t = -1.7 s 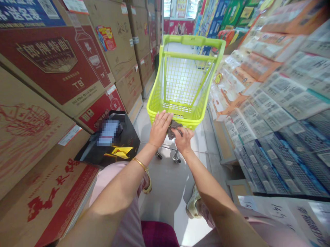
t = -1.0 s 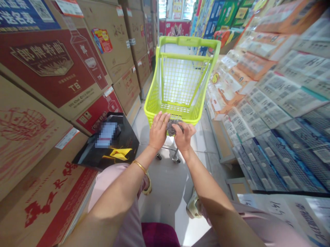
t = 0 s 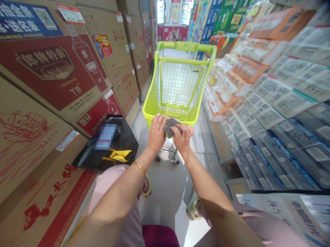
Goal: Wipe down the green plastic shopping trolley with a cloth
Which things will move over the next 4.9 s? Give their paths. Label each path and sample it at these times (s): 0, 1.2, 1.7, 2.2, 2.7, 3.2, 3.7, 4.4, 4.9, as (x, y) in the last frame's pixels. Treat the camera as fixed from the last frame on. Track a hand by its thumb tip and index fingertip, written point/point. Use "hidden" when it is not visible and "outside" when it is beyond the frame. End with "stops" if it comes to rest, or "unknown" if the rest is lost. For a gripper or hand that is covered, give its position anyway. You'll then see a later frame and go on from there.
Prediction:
grey cleaning cloth: (171, 127) (170, 135) (182, 129) (172, 141) (173, 130) (170, 142) (174, 132) (174, 134) (167, 141)
left hand: (165, 127)/(168, 117) (161, 126)/(165, 117) (179, 128)/(182, 114) (168, 126)/(175, 120) (170, 127)/(174, 123) (164, 128)/(173, 123) (171, 129)/(173, 124) (171, 125)/(170, 126) (170, 123)/(165, 127)
right hand: (175, 129)/(170, 127) (173, 137)/(168, 137) (185, 129)/(179, 127) (176, 140)/(171, 139) (174, 129)/(172, 127) (173, 141)/(169, 141) (178, 132)/(175, 131) (175, 131)/(172, 131) (170, 141)/(166, 140)

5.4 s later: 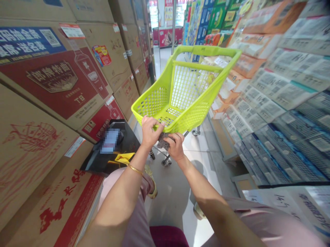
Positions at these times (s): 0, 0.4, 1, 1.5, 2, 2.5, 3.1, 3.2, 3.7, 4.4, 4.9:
green plastic shopping trolley: (179, 97) (187, 98) (197, 101) (201, 102) (200, 102) (200, 103) (203, 106) stops
grey cleaning cloth: (163, 141) (169, 138) (185, 124) (164, 131) (175, 125) (169, 123) (159, 140) (160, 139) (161, 133) (165, 127) (164, 140)
left hand: (164, 121)/(159, 129) (161, 124)/(163, 125) (165, 126)/(163, 134) (162, 126)/(164, 129) (160, 122)/(160, 130) (162, 122)/(159, 126) (158, 119)/(157, 123) (158, 120)/(158, 122) (158, 127)/(155, 116) stops
right hand: (167, 140)/(163, 140) (172, 138)/(168, 135) (186, 125)/(185, 122) (167, 132)/(165, 129) (178, 128)/(177, 123) (173, 125)/(170, 120) (163, 139)/(160, 137) (164, 137)/(160, 136) (166, 134)/(163, 131) (169, 128)/(167, 124) (167, 140)/(163, 138)

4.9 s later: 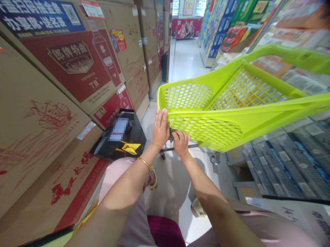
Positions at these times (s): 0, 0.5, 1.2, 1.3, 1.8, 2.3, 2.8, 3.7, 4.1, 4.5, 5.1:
green plastic shopping trolley: (223, 106) (222, 106) (220, 104) (221, 103) (222, 103) (220, 103) (217, 103) (215, 104) (213, 106) (213, 106) (211, 104)
grey cleaning cloth: (172, 135) (176, 121) (178, 125) (178, 122) (180, 129) (183, 129) (177, 121) (177, 121) (168, 136) (175, 120) (171, 135)
left hand: (168, 123)/(167, 111) (168, 124)/(168, 111) (167, 124)/(168, 111) (167, 124)/(168, 111) (171, 130)/(174, 123) (175, 132)/(176, 121) (172, 127)/(175, 124) (170, 128)/(172, 123) (165, 127)/(167, 121) stops
right hand: (175, 135)/(171, 133) (182, 125)/(178, 120) (182, 128)/(179, 123) (184, 126)/(180, 121) (183, 132)/(182, 127) (186, 133)/(187, 127) (181, 123)/(179, 117) (181, 122)/(178, 117) (172, 135)/(169, 133) (180, 122)/(176, 117) (173, 135)/(170, 133)

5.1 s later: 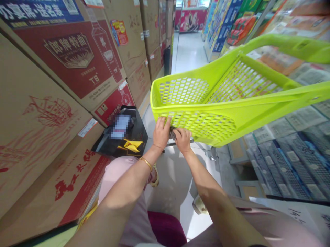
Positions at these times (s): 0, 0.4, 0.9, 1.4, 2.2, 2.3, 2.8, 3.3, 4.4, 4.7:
green plastic shopping trolley: (217, 100) (217, 100) (217, 99) (219, 100) (218, 101) (218, 101) (219, 100) (216, 97) (210, 98) (207, 98)
grey cleaning cloth: (173, 133) (182, 118) (173, 130) (184, 113) (182, 125) (182, 125) (188, 123) (181, 119) (176, 124) (182, 122)
left hand: (168, 125)/(170, 117) (169, 125)/(172, 118) (168, 126)/(171, 119) (168, 126)/(172, 118) (168, 129)/(171, 120) (168, 129)/(170, 121) (177, 121)/(180, 112) (179, 113)/(177, 105) (172, 113)/(171, 103) (170, 115)/(173, 103)
right hand: (176, 132)/(172, 130) (187, 118)/(183, 114) (177, 130)/(174, 127) (188, 115)/(185, 110) (187, 127)/(184, 120) (187, 127)/(184, 120) (190, 125)/(189, 117) (185, 121)/(183, 116) (180, 126)/(176, 122) (185, 123)/(180, 121)

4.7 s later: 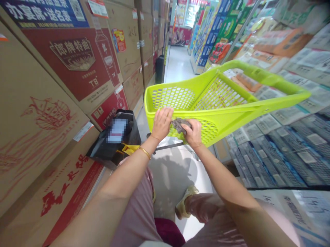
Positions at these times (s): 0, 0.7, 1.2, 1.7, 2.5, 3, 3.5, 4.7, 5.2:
grey cleaning cloth: (180, 126) (182, 124) (183, 123) (175, 125) (175, 122) (171, 133) (176, 122) (179, 117) (174, 127)
left hand: (171, 119)/(173, 109) (170, 133)/(172, 125) (174, 133)/(175, 126) (171, 128)/(172, 126) stops
right hand: (182, 127)/(178, 125) (185, 126)/(184, 120) (184, 127)/(184, 120) (178, 128)/(174, 123) (178, 123)/(175, 118) (174, 133)/(170, 132) (180, 123)/(175, 120) (183, 118)/(179, 113) (176, 129)/(171, 127)

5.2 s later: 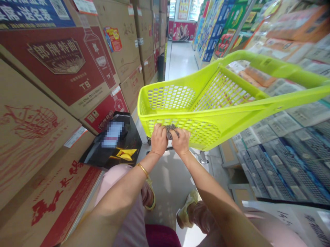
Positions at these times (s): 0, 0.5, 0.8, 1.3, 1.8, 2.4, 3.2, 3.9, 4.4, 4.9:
grey cleaning cloth: (171, 131) (174, 124) (173, 124) (171, 134) (179, 120) (182, 119) (174, 135) (175, 131) (176, 129) (177, 126)
left hand: (166, 132)/(168, 129) (167, 131)/(168, 129) (166, 131)/(168, 129) (165, 130)/(167, 127) (171, 132)/(174, 126) (181, 130)/(181, 124) (171, 127)/(174, 120) stops
right hand: (174, 133)/(168, 130) (179, 125)/(174, 120) (177, 126)/(172, 123) (175, 134)/(171, 132) (185, 122)/(180, 115) (187, 122)/(183, 116) (178, 136)/(173, 133) (178, 134)/(173, 130) (181, 129)/(176, 124) (180, 129)/(175, 125)

